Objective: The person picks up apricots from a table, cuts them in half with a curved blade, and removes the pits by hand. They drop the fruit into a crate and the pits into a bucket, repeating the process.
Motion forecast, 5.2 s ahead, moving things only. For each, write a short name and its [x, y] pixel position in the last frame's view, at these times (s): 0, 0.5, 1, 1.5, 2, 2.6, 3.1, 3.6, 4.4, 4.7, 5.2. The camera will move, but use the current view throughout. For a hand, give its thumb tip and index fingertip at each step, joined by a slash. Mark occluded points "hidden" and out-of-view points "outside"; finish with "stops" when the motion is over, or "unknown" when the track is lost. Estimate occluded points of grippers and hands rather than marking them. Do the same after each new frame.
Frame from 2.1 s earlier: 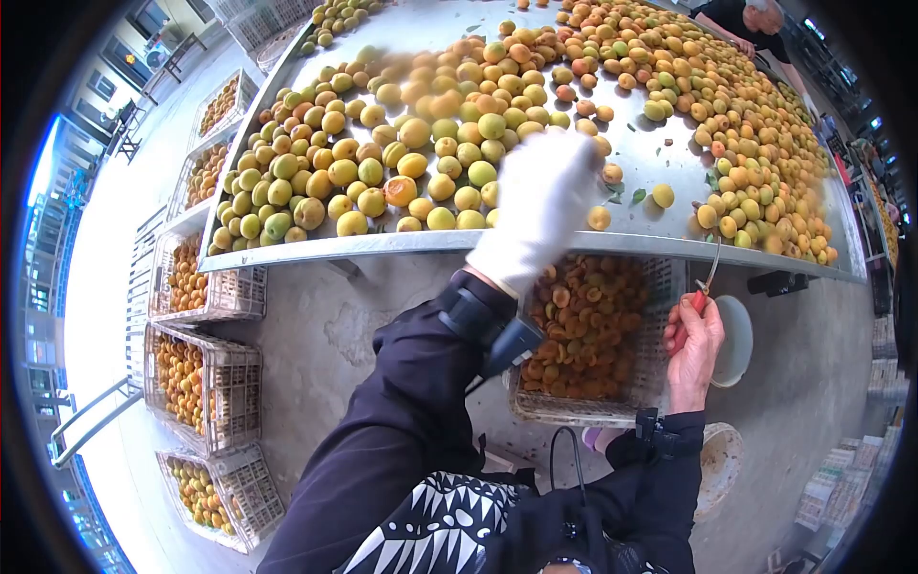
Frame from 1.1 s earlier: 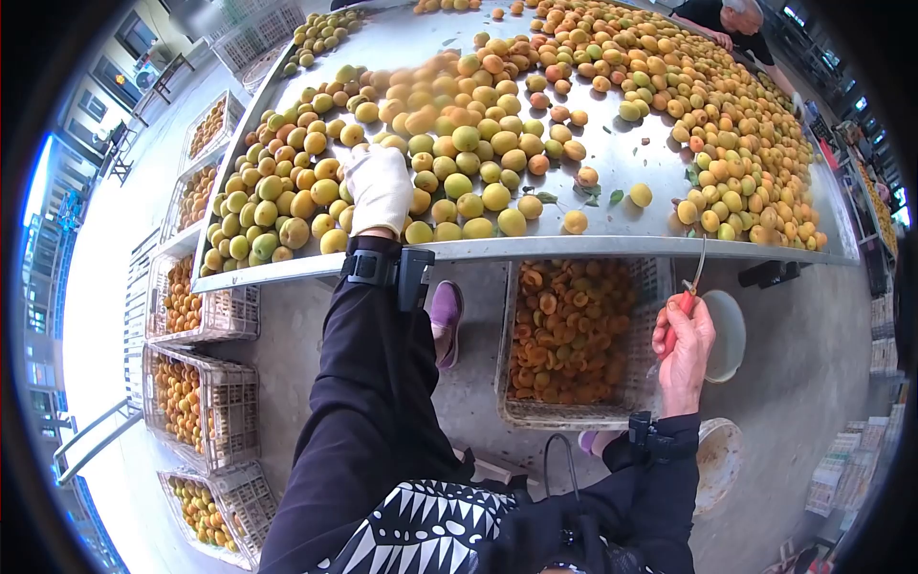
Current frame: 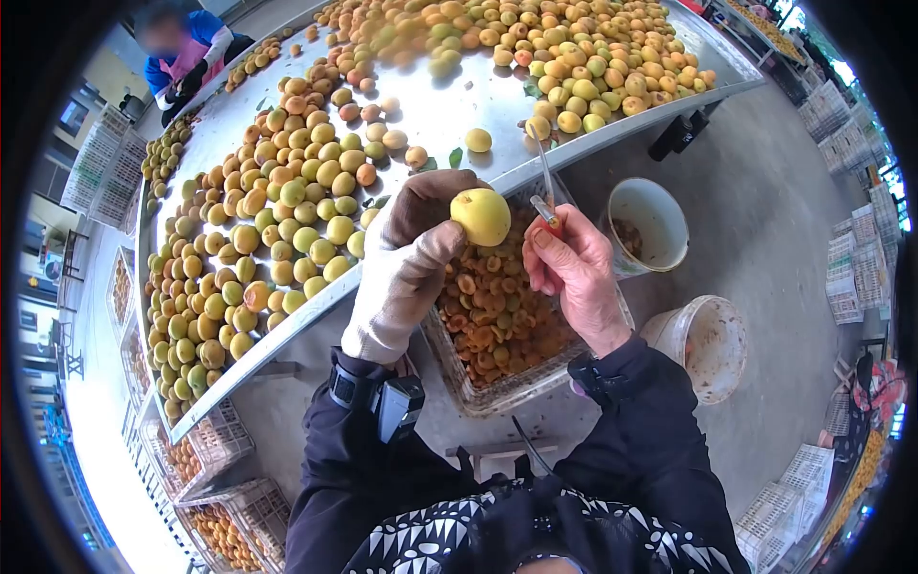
red-handled curved knife: [548, 217] [537, 210] [562, 212] [528, 234] [497, 264] [497, 266] [494, 268] [485, 267] [495, 261] [494, 262] [501, 251]
yellow-green apricot: [480, 217] [458, 223] [504, 226] [448, 204] [441, 201] [438, 202] [437, 213] [444, 215] [458, 208] [464, 211] [471, 210]
left hand: [459, 232]/[466, 183] [441, 235]/[444, 188] [510, 258]/[496, 193] [465, 232]/[431, 171] [458, 233]/[423, 168] [458, 233]/[420, 170] [458, 244]/[416, 183] [444, 216]/[436, 187] [475, 207]/[456, 185] [458, 191]/[465, 195] [462, 188]/[474, 198]
right hand: [537, 231]/[538, 240] [526, 225]/[520, 226] [530, 228]/[525, 214] [515, 246]/[515, 250] [485, 283]/[494, 268] [485, 283]/[495, 270] [482, 284]/[494, 275] [475, 283]/[491, 277] [483, 277]/[502, 276] [487, 276]/[507, 276] [495, 265]/[518, 265]

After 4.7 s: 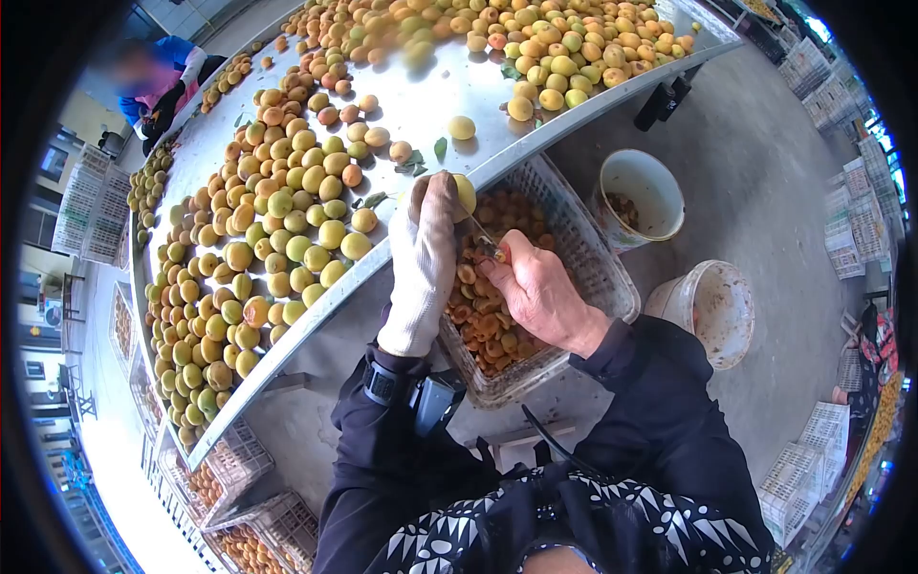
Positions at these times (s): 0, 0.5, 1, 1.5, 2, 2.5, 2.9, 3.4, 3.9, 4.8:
red-handled curved knife: [491, 247] [497, 236] [498, 238] [507, 231] [496, 234] [541, 173] [546, 176] [560, 183] [571, 169] [567, 188]
yellow-green apricot: [453, 198] [461, 196] [462, 201] [473, 205] [462, 204] [480, 208] [493, 211] [508, 215] [484, 195] [519, 195]
left hand: [445, 179]/[453, 182] [449, 175]/[463, 185] [440, 176]/[462, 182] [426, 176]/[466, 185] [418, 173]/[464, 182] [526, 195]/[513, 204] [527, 191]/[518, 200] [475, 178]/[513, 199] [443, 170]/[497, 172] [503, 178]/[520, 168]
right hand: [485, 263]/[506, 261] [492, 251]/[515, 248] [494, 254]/[512, 248] [503, 244]/[519, 235] [498, 245]/[513, 240] [535, 177]/[518, 201] [524, 174]/[529, 207] [535, 176]/[538, 195] [554, 166]/[556, 184] [533, 196]/[543, 202]

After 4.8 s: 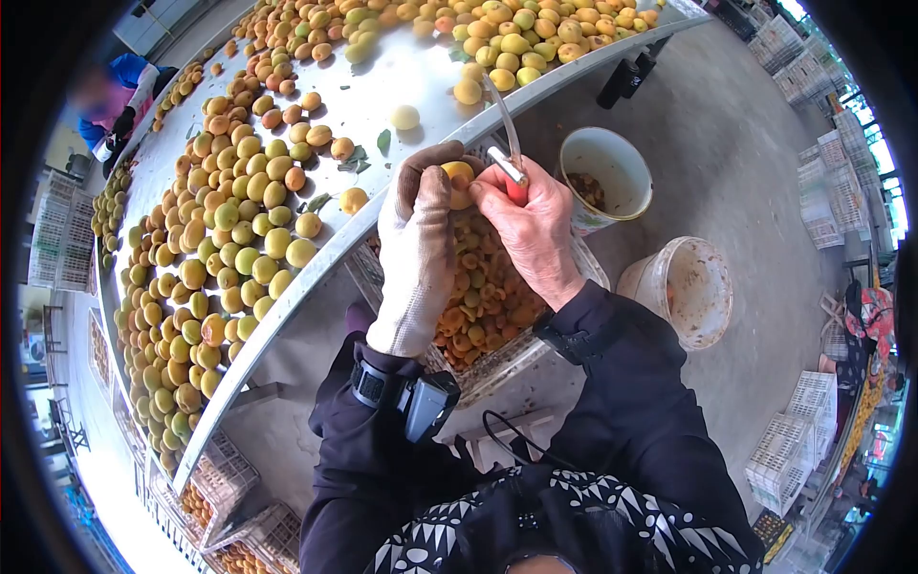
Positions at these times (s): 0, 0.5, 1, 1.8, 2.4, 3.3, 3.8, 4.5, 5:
red-handled curved knife: [512, 172] [529, 366] [540, 179] [537, 181] [524, 191] [540, 167] [512, 184] [507, 185] [522, 208]
yellow-green apricot: [456, 185] [401, 187] [490, 191] [475, 229] [472, 248] [485, 216] [478, 212] [472, 204] [483, 228]
left hand: [433, 168]/[456, 154] [376, 174]/[403, 152] [481, 194]/[480, 159] [513, 255]/[465, 199] [513, 263]/[466, 218] [511, 236]/[474, 175] [468, 205]/[473, 191] [446, 197]/[458, 185] [454, 201]/[473, 202]
right hand: [475, 184]/[486, 190] [531, 379]/[521, 371] [519, 184]/[510, 195] [509, 197]/[507, 213] [501, 207]/[492, 223] [503, 190]/[506, 202] [484, 202]/[489, 207] [487, 196]/[484, 204] [489, 224]/[484, 218]

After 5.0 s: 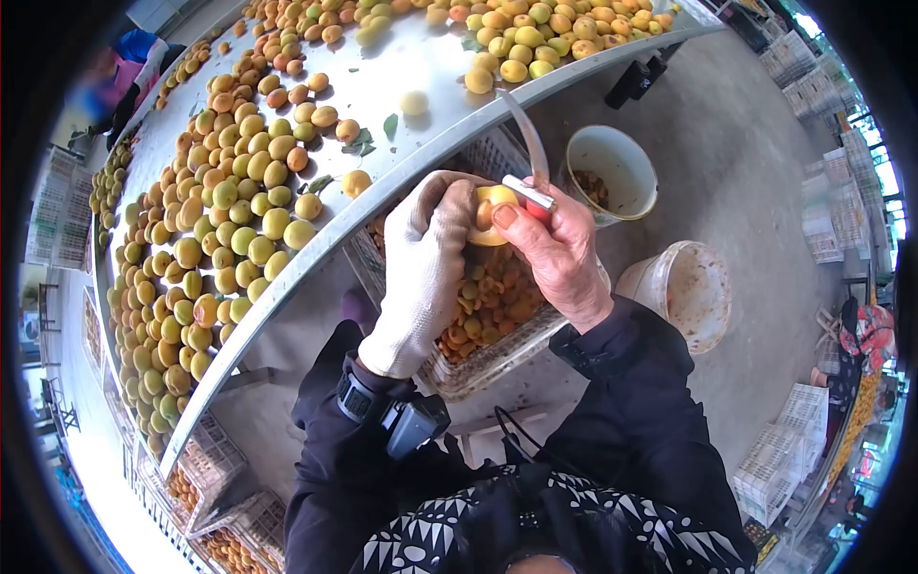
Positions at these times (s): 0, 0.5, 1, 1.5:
red-handled curved knife: [534, 197] [559, 170] [543, 168] [542, 168]
yellow-green apricot: [492, 215] [501, 178] [483, 198] [494, 204]
left hand: [464, 185]/[482, 189] [512, 215]/[468, 153] [486, 213]/[477, 161] [513, 217]/[488, 187]
right hand: [500, 211]/[494, 205] [524, 178]/[507, 185] [509, 185]/[501, 187] [512, 182]/[504, 192]

